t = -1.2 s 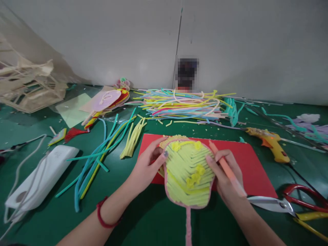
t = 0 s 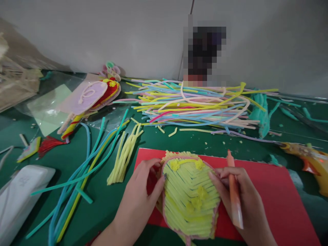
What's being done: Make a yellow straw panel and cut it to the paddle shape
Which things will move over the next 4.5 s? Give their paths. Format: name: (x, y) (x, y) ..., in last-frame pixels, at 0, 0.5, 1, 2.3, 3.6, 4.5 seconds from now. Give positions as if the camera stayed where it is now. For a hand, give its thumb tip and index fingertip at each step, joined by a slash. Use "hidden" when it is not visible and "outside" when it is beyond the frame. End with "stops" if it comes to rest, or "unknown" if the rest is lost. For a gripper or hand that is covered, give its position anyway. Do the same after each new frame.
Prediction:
orange marker pen: (234, 190) (232, 188) (230, 184) (230, 184) (240, 182) (232, 179)
left hand: (162, 175)/(161, 166) (167, 179)/(165, 163) (163, 174)/(163, 166) (180, 204)/(192, 178) (160, 168)/(160, 160) (178, 195)/(189, 174)
right hand: (214, 176)/(223, 179) (212, 175)/(220, 176) (213, 175)/(217, 171) (217, 173)/(219, 171) (218, 171)/(224, 172) (213, 171)/(216, 172)

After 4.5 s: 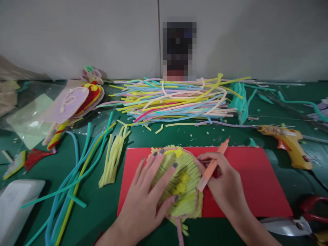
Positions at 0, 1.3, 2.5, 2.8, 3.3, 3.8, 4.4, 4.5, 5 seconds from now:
yellow-green paddle fan with pink rim and handle: (180, 183) (184, 180) (178, 193) (175, 196) (180, 186) (180, 181) stops
orange marker pen: (213, 165) (211, 229) outside outside outside outside outside outside outside
left hand: (166, 188)/(174, 167) (178, 189)/(179, 164) (154, 180)/(164, 171) (141, 180)/(154, 174) (171, 208)/(191, 191) stops
right hand: (196, 161)/(200, 161) (207, 217)/(195, 205) (212, 234)/(219, 227) (200, 236)/(209, 223) outside (186, 242)/outside (183, 235)/outside (184, 238)/outside (181, 244)/outside

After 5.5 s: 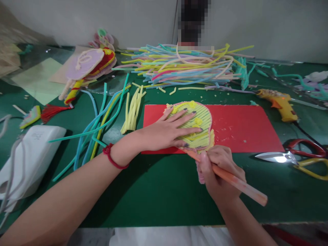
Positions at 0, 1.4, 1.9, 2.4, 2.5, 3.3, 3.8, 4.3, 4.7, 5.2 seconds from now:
yellow-green paddle fan with pink rim and handle: (193, 125) (193, 125) (193, 125) (193, 127) (192, 129) (181, 130) (180, 136) stops
orange marker pen: (223, 175) (229, 187) (220, 189) (257, 183) (278, 175) (167, 90) (158, 116) (161, 109) (160, 123) (160, 121)
left hand: (187, 145)/(202, 131) (186, 144)/(201, 131) (186, 143)/(201, 130) (186, 136)/(202, 122) (191, 122)/(205, 107) (211, 122)/(206, 106) (204, 124)/(199, 108) (204, 124)/(198, 108) (203, 127)/(197, 112) unknown
right hand: (203, 156)/(206, 171) (206, 157)/(211, 175) (195, 158)/(201, 176) (232, 156)/(228, 171) (273, 155)/(253, 164) (145, 102)/(161, 113) (149, 132)/(154, 128) (146, 115)/(159, 120) (150, 135)/(166, 136) (151, 133)/(166, 135)

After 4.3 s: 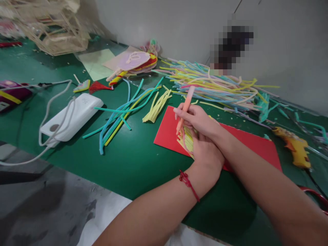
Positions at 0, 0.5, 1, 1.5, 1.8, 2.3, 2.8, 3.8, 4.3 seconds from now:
orange marker pen: (186, 109) (180, 121) (180, 120) (179, 122) (183, 115) (181, 117) (182, 116) (189, 107) (193, 107)
right hand: (173, 110)/(179, 119) (169, 128)/(181, 133) (170, 126)/(181, 133) (169, 127)/(180, 134) (171, 119)/(181, 125) (171, 120)/(180, 126) (172, 119)/(181, 125) (176, 110)/(184, 119) (177, 111)/(183, 117)

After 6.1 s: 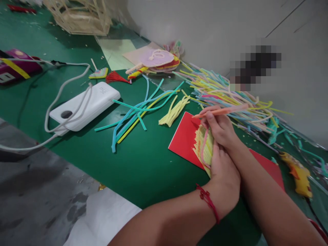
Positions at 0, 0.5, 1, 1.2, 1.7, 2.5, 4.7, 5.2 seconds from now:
yellow-green paddle fan with pink rim and handle: (208, 146) (207, 146) (205, 143) (205, 144) (221, 146) (207, 139) (218, 102) (218, 102)
orange marker pen: (220, 111) (219, 112) (225, 109) (235, 118) (278, 167) (252, 162) (277, 145) (277, 145)
scissors with red and yellow handles: (320, 229) (320, 229) (320, 229) (320, 229) (320, 229) (320, 229) (320, 229) (280, 216)
left hand: (232, 159)/(234, 142) (232, 159)/(233, 142) (235, 159)/(235, 141) (232, 158)/(235, 139) (236, 143)/(229, 137) (216, 129)/(214, 130) unknown
right hand: (208, 112)/(201, 115) (207, 113)/(200, 116) (211, 112)/(207, 117) (215, 121)/(212, 125) (276, 153)/(266, 145) (250, 158)/(242, 151) (298, 177)/(284, 165) (300, 234)/(295, 221)

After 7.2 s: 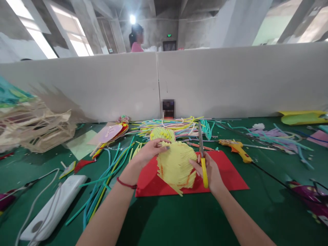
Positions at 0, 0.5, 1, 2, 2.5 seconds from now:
yellow straw panel: (176, 165) (178, 166) (155, 128) (161, 132) (161, 135)
scissors with red and yellow handles: (203, 159) (208, 156) (193, 157) (188, 158) (189, 159)
left hand: (171, 148)/(170, 144) (172, 162)/(176, 159) (149, 130)/(149, 125) (162, 138)/(152, 131) (162, 140)/(152, 133)
right hand: (188, 159)/(199, 159) (194, 155)/(200, 158) (187, 155)/(181, 158) (183, 157)/(176, 166) (184, 156)/(179, 170)

